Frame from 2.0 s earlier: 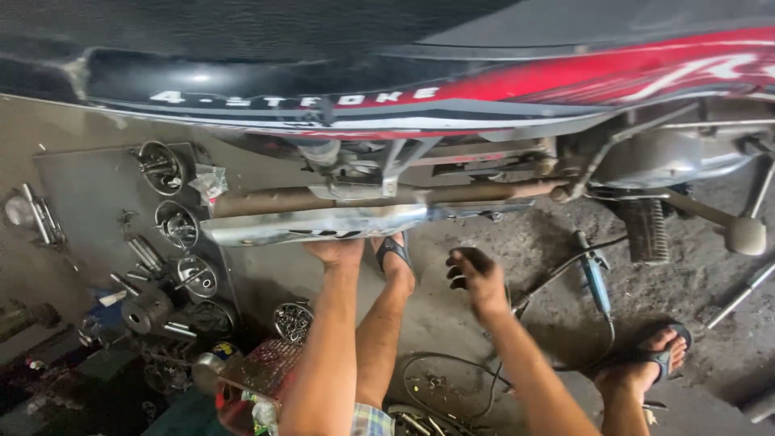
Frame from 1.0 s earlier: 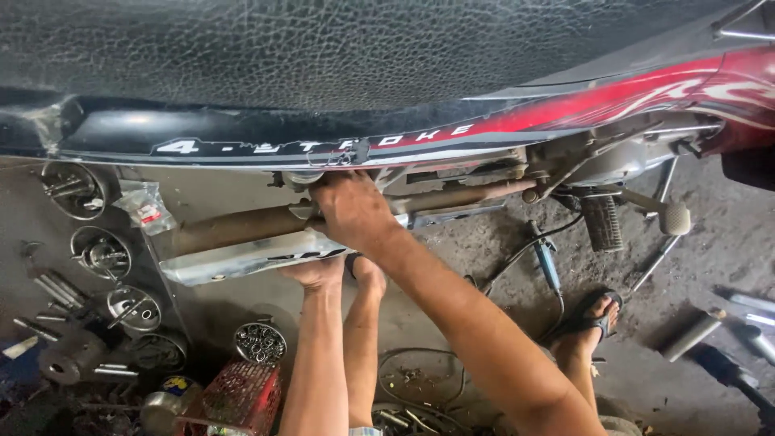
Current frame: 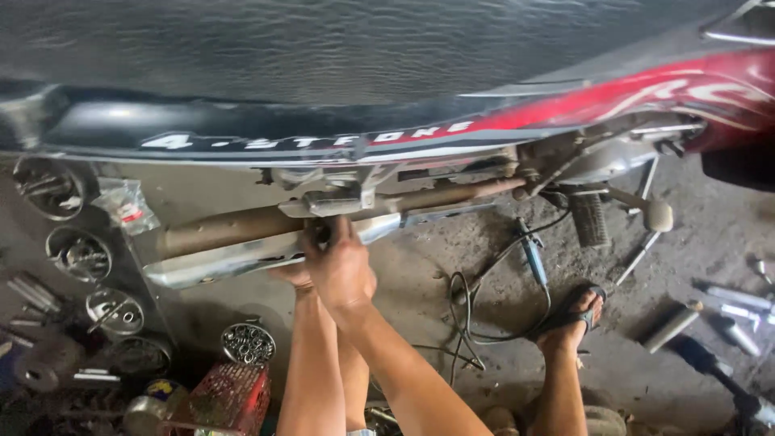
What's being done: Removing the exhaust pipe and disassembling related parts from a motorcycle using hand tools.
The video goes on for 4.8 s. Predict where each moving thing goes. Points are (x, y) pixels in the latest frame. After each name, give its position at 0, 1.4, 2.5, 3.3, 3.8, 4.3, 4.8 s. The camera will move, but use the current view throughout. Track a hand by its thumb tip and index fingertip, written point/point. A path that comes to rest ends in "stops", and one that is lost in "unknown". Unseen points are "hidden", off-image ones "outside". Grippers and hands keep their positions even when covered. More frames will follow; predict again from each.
rusty muffler with chrome heat shield: (297, 236) (351, 234) (356, 237) (349, 239) (337, 233) (357, 244) (346, 242)
left hand: (266, 248)/(282, 221) (302, 243)/(320, 214) (312, 242)/(334, 217) (306, 243)/(320, 216) (289, 243)/(310, 216) (299, 251)/(317, 219) (301, 248)/(319, 217)
right hand: (305, 234)/(326, 217) (555, 259)/(552, 259) (682, 166)/(676, 171) (645, 186)/(640, 183) (643, 193)/(642, 193) stops

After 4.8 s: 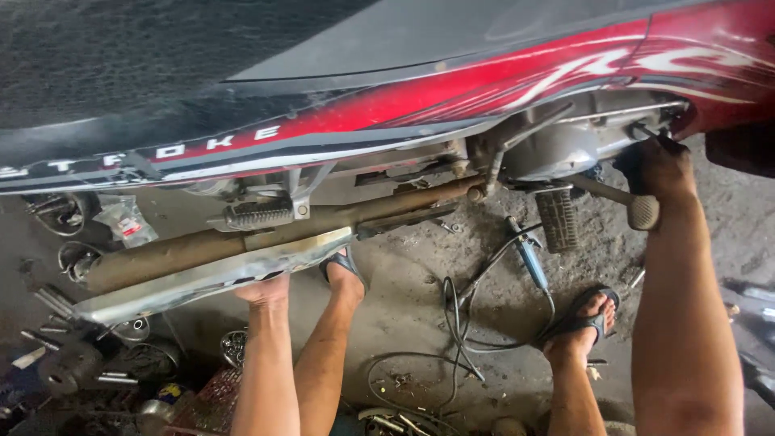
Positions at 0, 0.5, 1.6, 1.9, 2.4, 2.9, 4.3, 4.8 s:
rusty muffler with chrome heat shield: (269, 246) (258, 257) (261, 263) (263, 260) (259, 271) (265, 262) (243, 280) (239, 276)
left hand: (212, 259)/(235, 223) (210, 267)/(229, 227) (214, 274)/(231, 231) (213, 275)/(229, 234) (259, 271)/(271, 242) (339, 232)/(354, 223) stops
right hand: (627, 154)/(630, 153) (606, 151)/(616, 139) (614, 150)/(615, 148) (618, 129)/(619, 136) (608, 141)/(619, 139) (614, 149)/(620, 146) (616, 140)/(621, 140) (625, 136)/(620, 123)

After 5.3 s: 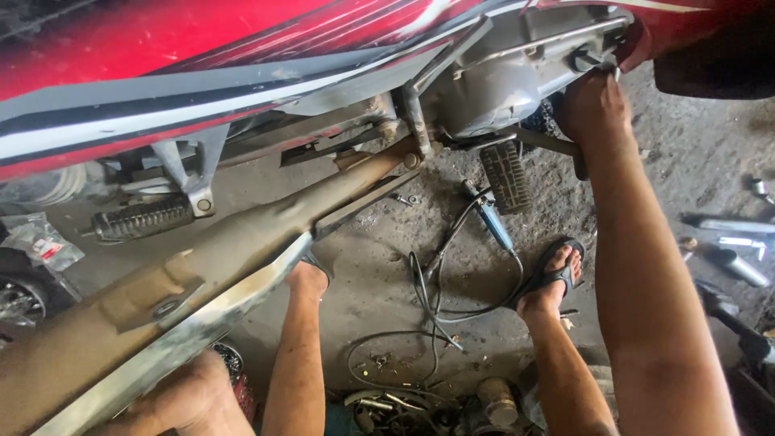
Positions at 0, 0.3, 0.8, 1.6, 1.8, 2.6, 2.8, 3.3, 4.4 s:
rusty muffler with chrome heat shield: (182, 300) (184, 300) (212, 294) (198, 263) (199, 260) (203, 240) (203, 241) (214, 252) (219, 253)
curved silver exhaust header pipe: hidden hidden hidden (534, 128) (525, 127) (524, 136) (523, 138) (522, 138) (548, 119)
left hand: (287, 262)/(301, 250) (283, 268)/(298, 255) (285, 269)/(300, 257) (303, 246)/(313, 241) (312, 243)/(306, 246) (335, 242)/(298, 248) (338, 240)/(297, 249) (335, 240)/(298, 252) (243, 288)/(242, 267)
right hand: (557, 94)/(580, 86) (548, 94)/(561, 85) (575, 101)/(575, 101) (557, 126)/(549, 117) (554, 125)/(551, 122) (560, 137)/(557, 138) (561, 139)/(561, 139) (542, 152)/(550, 141) (528, 241)/(527, 228)

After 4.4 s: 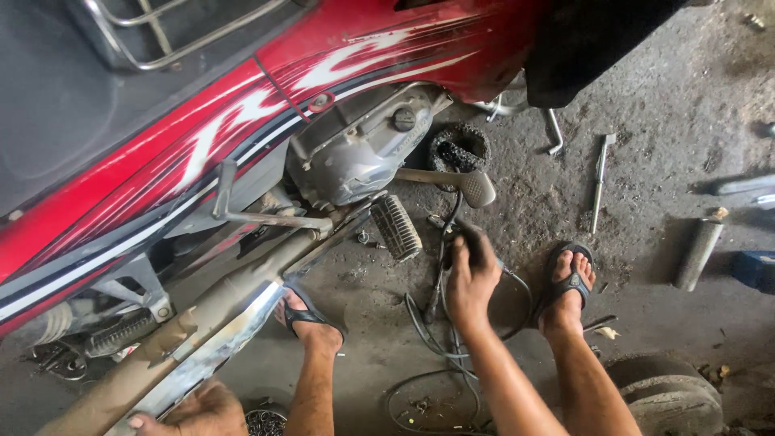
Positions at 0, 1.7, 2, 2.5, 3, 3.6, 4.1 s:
rusty muffler with chrome heat shield: (196, 334) (194, 408) (188, 412) (257, 338) (269, 321) (292, 309) (289, 317)
curved silver exhaust header pipe: (489, 108) (489, 108) (489, 108) (489, 108) (489, 108) (485, 113) (471, 103)
left hand: (218, 360)/(226, 337) outside outside/(145, 434) (197, 390)/(205, 361) (218, 360)/(230, 335) (240, 348)/(253, 331) (235, 356)/(272, 347)

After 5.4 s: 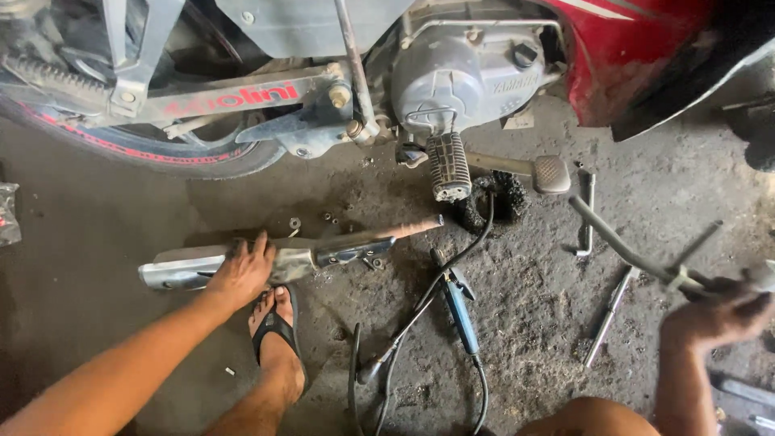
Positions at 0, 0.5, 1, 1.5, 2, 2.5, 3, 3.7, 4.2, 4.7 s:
curved silver exhaust header pipe: (644, 264) (586, 263) (559, 245) (558, 242) (546, 245) (541, 239) (539, 237) (537, 234) stops
left hand: (261, 275)/(269, 246) (268, 281)/(271, 236) (285, 280)/(282, 235) (284, 263)/(290, 231) stops
right hand: (753, 288)/(746, 283) (694, 238)/(672, 238) (642, 198)/(640, 207) (638, 194)/(637, 201) (626, 196)/(627, 207) (618, 193)/(615, 206) (615, 187)/(612, 202) (619, 182)/(612, 191) (613, 181)/(605, 186) (618, 181)/(612, 187)

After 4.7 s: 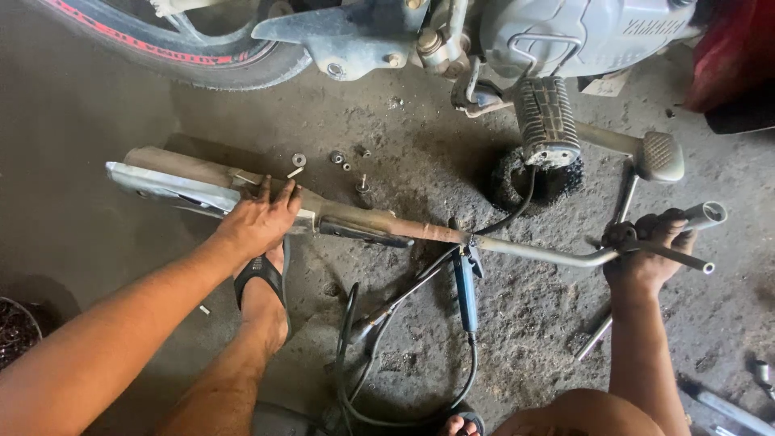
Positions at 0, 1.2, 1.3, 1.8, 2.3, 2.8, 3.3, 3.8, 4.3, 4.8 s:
right hand: (680, 219)/(666, 224) (685, 214)/(667, 217) (683, 215)/(663, 220) (679, 212)/(663, 216) (686, 210)/(668, 218) (673, 214)/(658, 222) (678, 213)/(662, 217) (674, 211)/(659, 215) (676, 211)/(659, 217) (664, 202)/(651, 216)

